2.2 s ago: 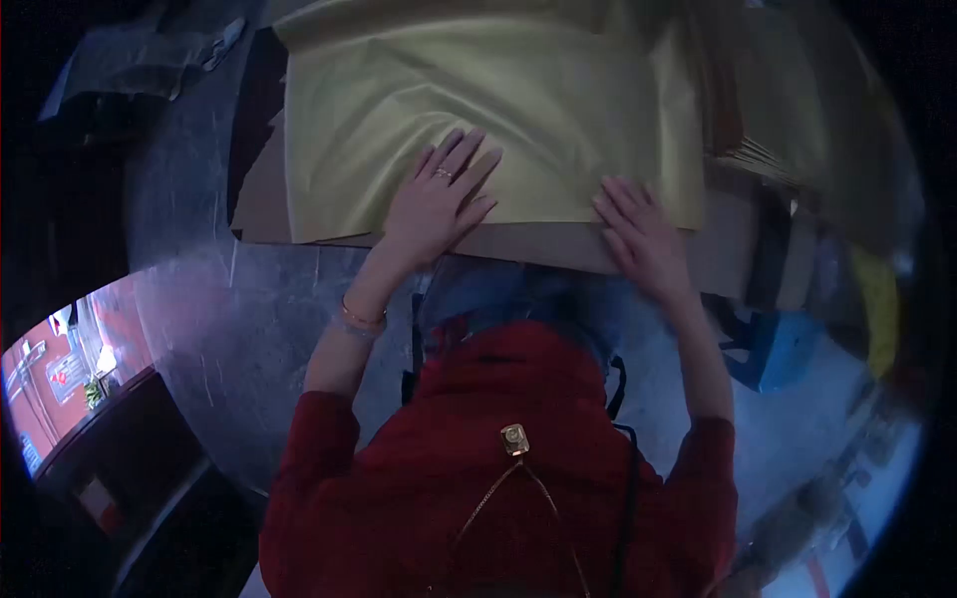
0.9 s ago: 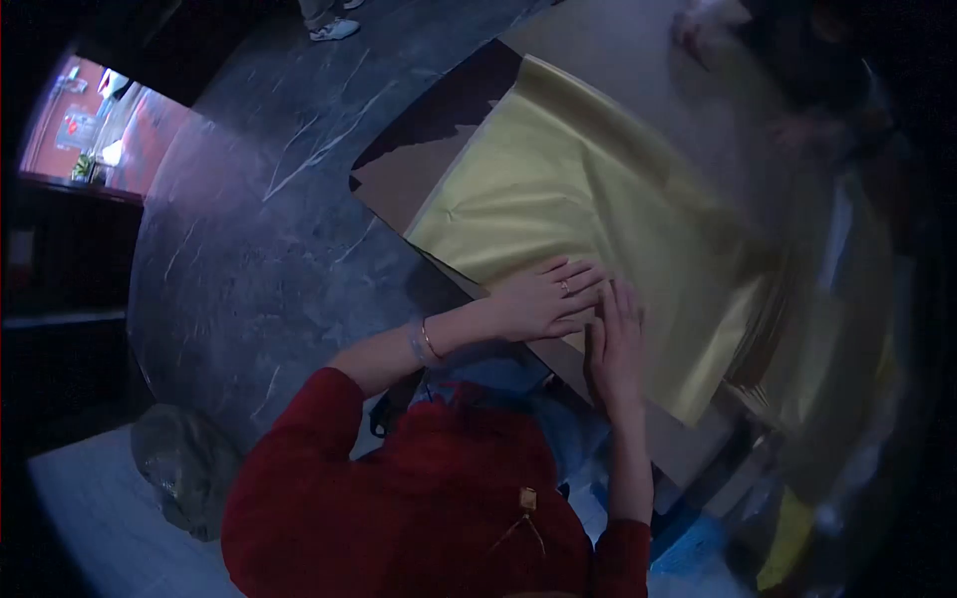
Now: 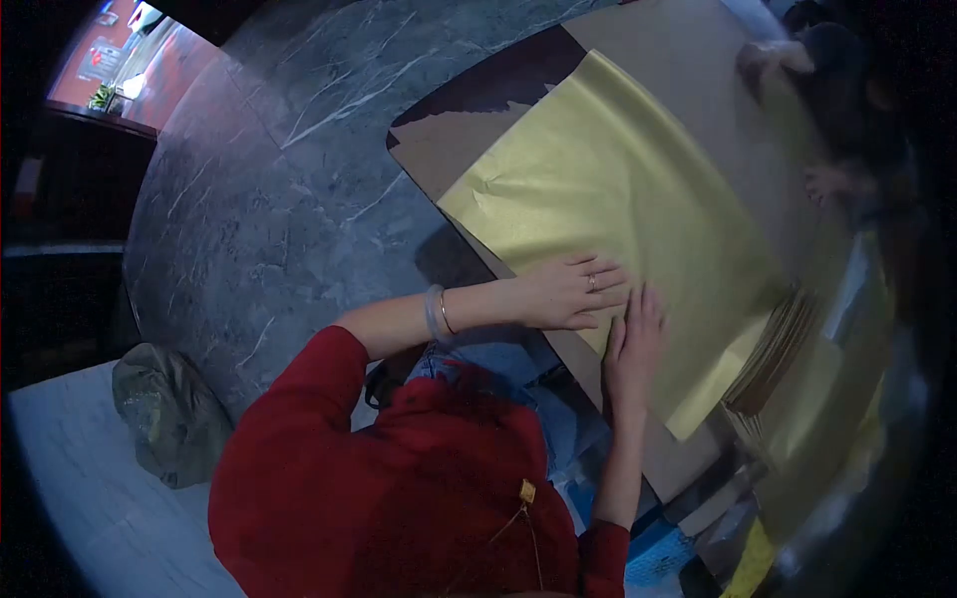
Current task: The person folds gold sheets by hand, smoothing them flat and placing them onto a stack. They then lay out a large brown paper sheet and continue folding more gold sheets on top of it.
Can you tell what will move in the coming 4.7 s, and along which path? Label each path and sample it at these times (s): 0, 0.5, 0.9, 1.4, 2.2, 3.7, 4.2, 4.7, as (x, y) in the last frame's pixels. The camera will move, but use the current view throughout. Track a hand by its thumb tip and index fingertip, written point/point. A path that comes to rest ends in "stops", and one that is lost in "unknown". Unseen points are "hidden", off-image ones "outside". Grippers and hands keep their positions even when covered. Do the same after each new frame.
gold paper sheet: (621, 232) (618, 233) (615, 232) (613, 234) (643, 236) (648, 247) (651, 253) (654, 253)
right hand: (619, 318)/(636, 289) (618, 318)/(636, 289) (618, 319)/(634, 288) (619, 318)/(636, 288) (622, 303)/(631, 283) (703, 195)/(722, 182) stops

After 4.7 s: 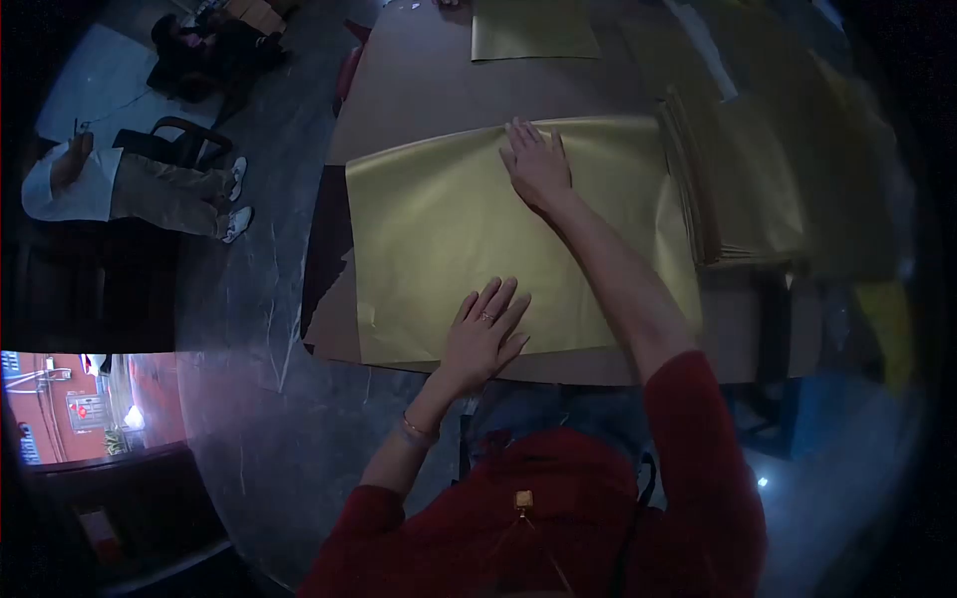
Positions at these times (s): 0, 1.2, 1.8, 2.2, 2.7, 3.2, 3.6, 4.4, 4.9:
left hand: (523, 338)/(525, 296) (528, 321)/(519, 301) (520, 156)/(504, 130) (518, 152)/(507, 133) (489, 151)/(476, 132) (423, 161)/(408, 144) (414, 163)/(386, 148) unknown

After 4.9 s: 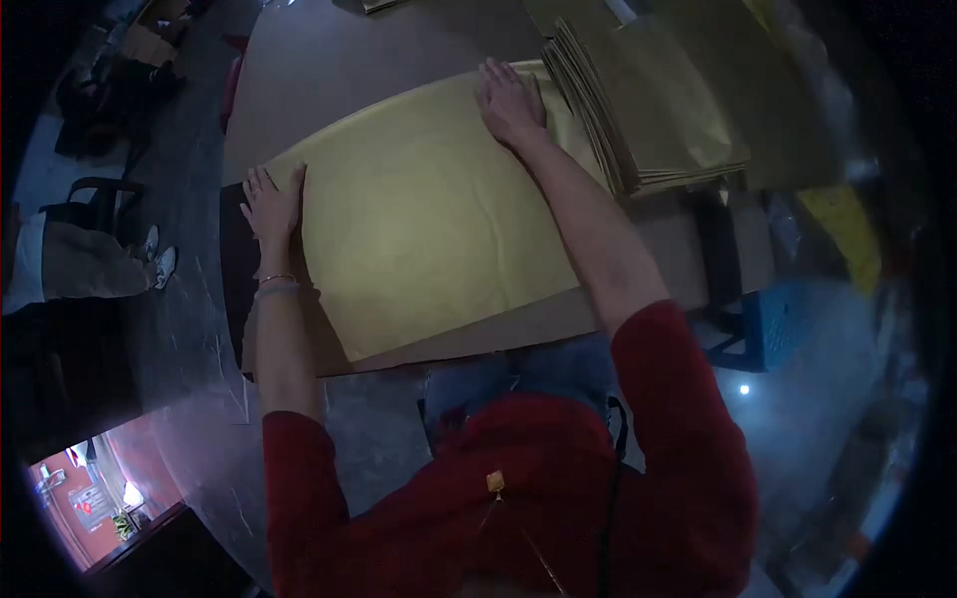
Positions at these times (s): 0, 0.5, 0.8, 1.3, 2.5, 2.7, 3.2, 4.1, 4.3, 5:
gold paper sheet: (426, 209) (431, 210) (455, 226) (450, 230) (433, 202) (414, 213) (428, 216) (409, 231) (414, 233) (423, 211)
right hand: (478, 88)/(486, 62) (501, 78)/(519, 53) (420, 127)/(438, 92) (481, 221)/(488, 183) (470, 83)/(477, 61) (467, 84)/(482, 59) (349, 141)/(349, 117) (510, 70)/(520, 48) (512, 67)/(523, 46) (524, 74)/(517, 60)

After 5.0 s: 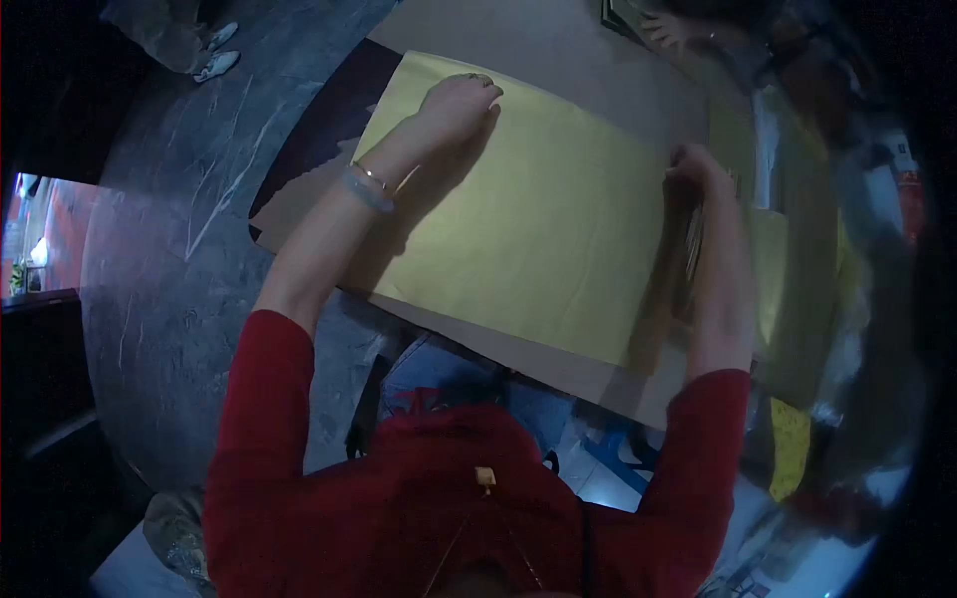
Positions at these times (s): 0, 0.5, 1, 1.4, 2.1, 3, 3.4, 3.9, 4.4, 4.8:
gold paper sheet: (523, 209) (523, 191) (624, 152) (510, 244) (495, 304) (534, 255) (533, 247) (534, 246) (526, 239) (520, 232)
left hand: (483, 114)/(489, 95) (463, 44)/(456, 29) (322, 24)/(331, 5) (413, 344)/(451, 307) (411, 382)/(435, 370) (410, 285)/(393, 302) (412, 267)/(393, 290) (398, 251)/(385, 269) stops
right hand: (670, 175)/(672, 160) (693, 147)/(703, 142) (784, 359)/(789, 355) (531, 422)/(528, 415) (632, 365)/(649, 334) (639, 319)/(634, 316) (640, 293)/(640, 300) (642, 285)/(642, 298) stops

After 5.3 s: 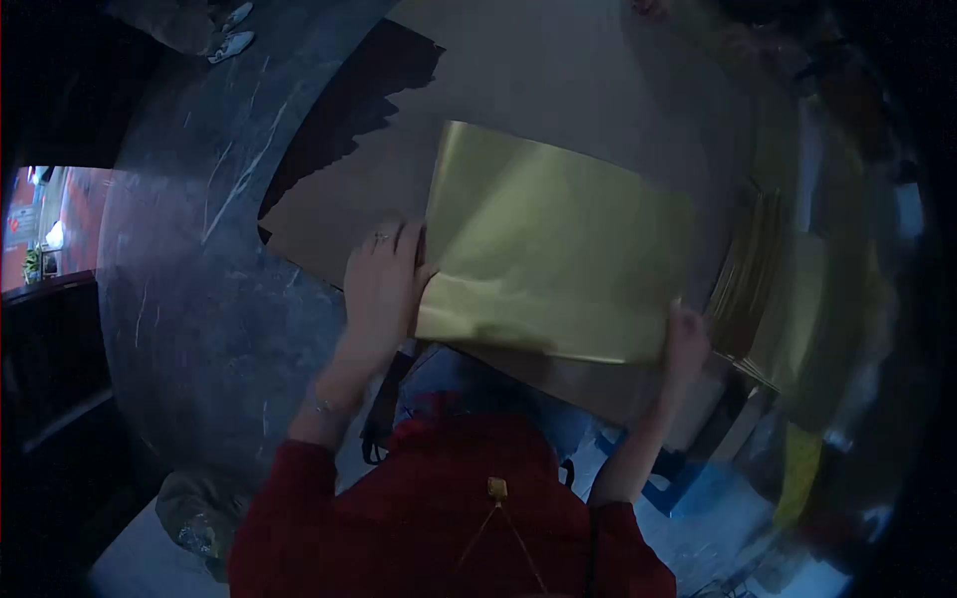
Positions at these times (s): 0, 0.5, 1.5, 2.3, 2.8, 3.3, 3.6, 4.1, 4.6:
gold paper sheet: (561, 244) (555, 243) (561, 251) (568, 258) (568, 259) (557, 250) (545, 257) (526, 260) (524, 272)
left hand: (430, 268)/(413, 234) (423, 275)/(465, 161) (429, 274)/(464, 160) (429, 278)/(466, 161) (430, 279)/(465, 161) (429, 274)/(463, 162) (432, 268)/(465, 158) (403, 301)/(387, 276) (426, 332)/(419, 330)
right hand: (675, 302)/(676, 317) (673, 302)/(676, 320) (676, 306)/(677, 317) (675, 305)/(673, 316) (676, 304)/(675, 315) (668, 276)/(672, 272) (474, 155)/(467, 142) (450, 156)/(448, 133) (450, 154)/(450, 129)

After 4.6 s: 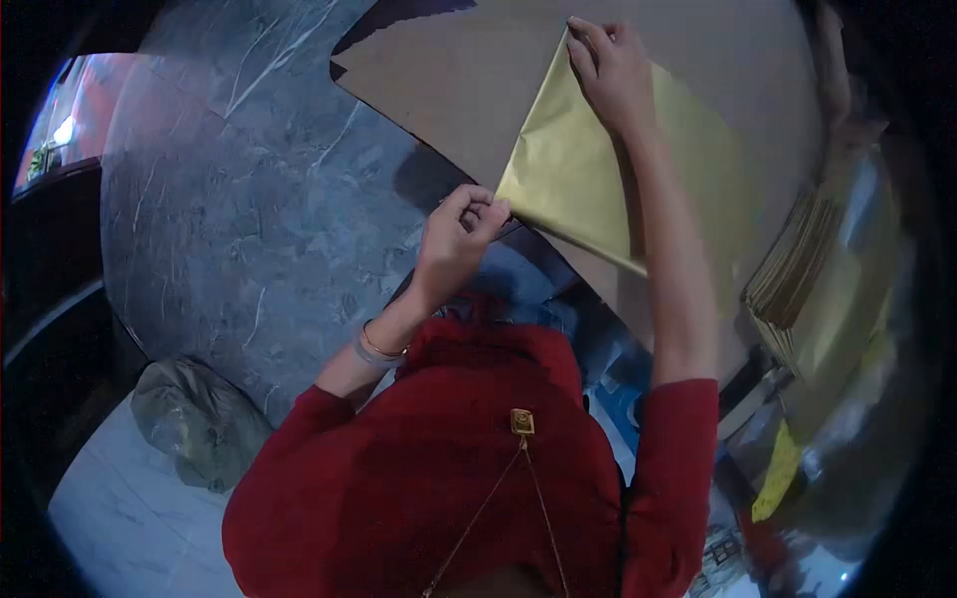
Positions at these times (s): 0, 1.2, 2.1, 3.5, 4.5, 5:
gold paper sheet: (625, 172) (623, 169) (619, 163) (660, 170) (652, 166) (643, 164)
left hand: (506, 208)/(494, 207) (500, 204)/(462, 195) (505, 210)/(488, 208) (494, 206)/(488, 209) (493, 204)/(484, 210) (492, 168)/(467, 146)
right hand: (572, 41)/(575, 20) (575, 39)/(573, 22) (556, 50)/(577, 23) (570, 201)/(585, 142) (633, 187)/(660, 152) (634, 186)/(661, 152)

